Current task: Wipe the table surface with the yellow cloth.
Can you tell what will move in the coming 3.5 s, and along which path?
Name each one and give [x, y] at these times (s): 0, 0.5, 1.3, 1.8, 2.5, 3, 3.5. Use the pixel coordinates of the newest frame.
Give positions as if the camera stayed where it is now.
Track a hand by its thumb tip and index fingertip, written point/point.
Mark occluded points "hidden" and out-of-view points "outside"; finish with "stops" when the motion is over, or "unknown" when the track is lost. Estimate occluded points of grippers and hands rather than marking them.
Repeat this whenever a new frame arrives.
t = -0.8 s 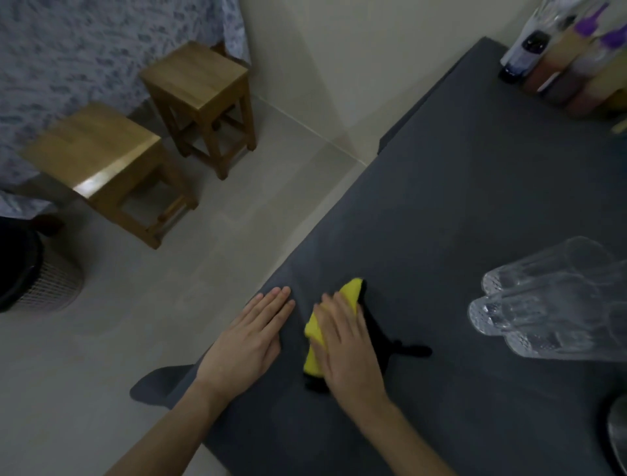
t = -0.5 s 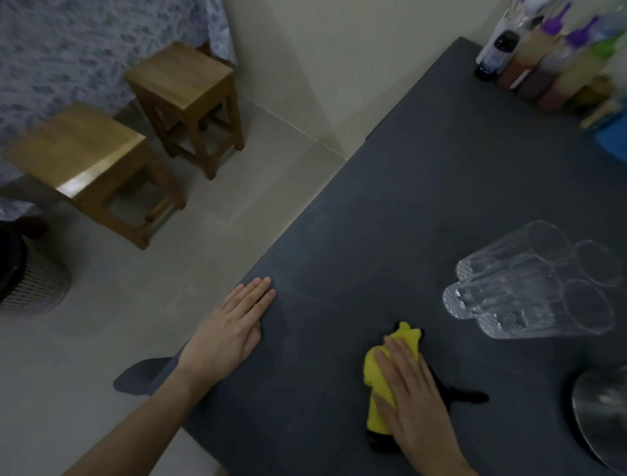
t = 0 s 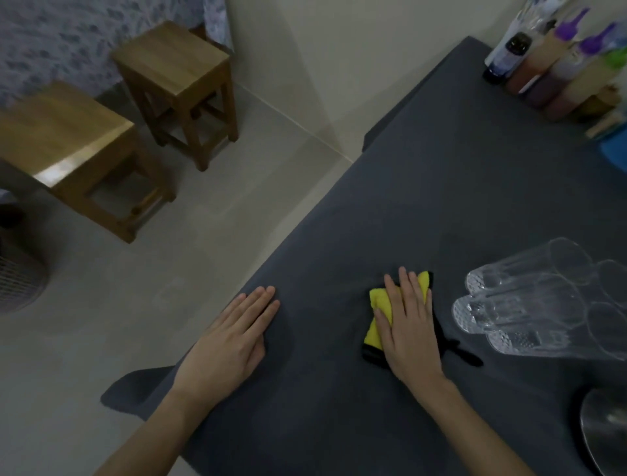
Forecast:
yellow and black cloth: [402, 318] [352, 227] [424, 378] [402, 281] [359, 327] [390, 344] [339, 381]
right hand: [380, 306]/[388, 278] [331, 213]/[342, 201] [404, 374]/[407, 338] [385, 269]/[396, 249] [339, 331]/[343, 304] [365, 334]/[376, 312] [314, 394]/[326, 351]

